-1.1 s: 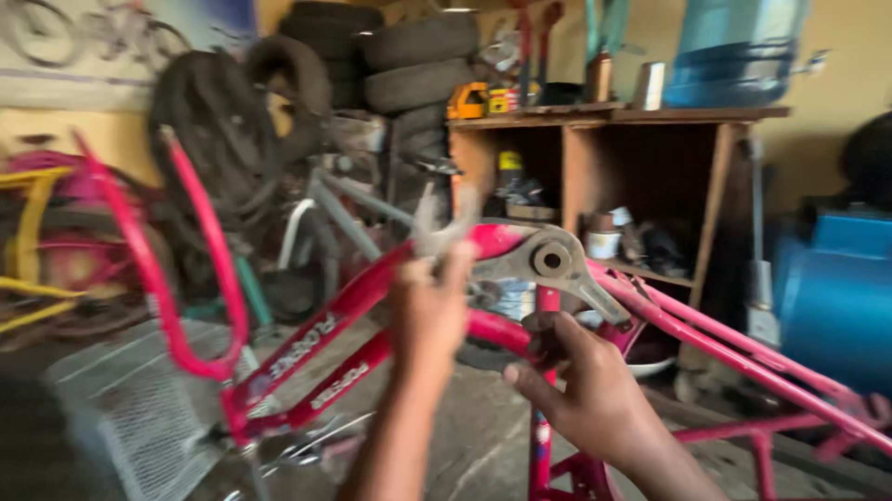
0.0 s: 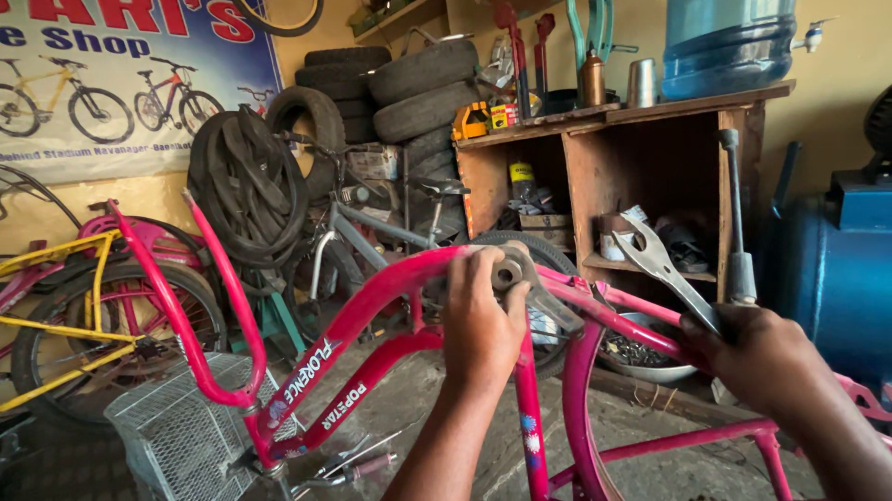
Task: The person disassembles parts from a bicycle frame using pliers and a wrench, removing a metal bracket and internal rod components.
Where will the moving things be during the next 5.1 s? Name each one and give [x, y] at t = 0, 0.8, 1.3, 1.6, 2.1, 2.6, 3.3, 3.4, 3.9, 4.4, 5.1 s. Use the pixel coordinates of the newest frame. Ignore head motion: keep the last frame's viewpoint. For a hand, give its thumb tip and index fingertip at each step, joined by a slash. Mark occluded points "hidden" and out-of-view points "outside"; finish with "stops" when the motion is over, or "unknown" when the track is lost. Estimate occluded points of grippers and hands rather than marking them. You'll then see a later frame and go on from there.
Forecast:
flat silver wrench: [670, 276] [676, 274] [672, 273] [669, 266] [688, 264] [674, 273] stops
left hand: [528, 282]/[498, 255] [534, 275]/[485, 267] [606, 330]/[558, 310] [700, 445]/[640, 395] [677, 442]/[618, 392] [538, 273]/[485, 277] [540, 276]/[491, 273] [538, 275]/[494, 268] [532, 283]/[501, 263] stops

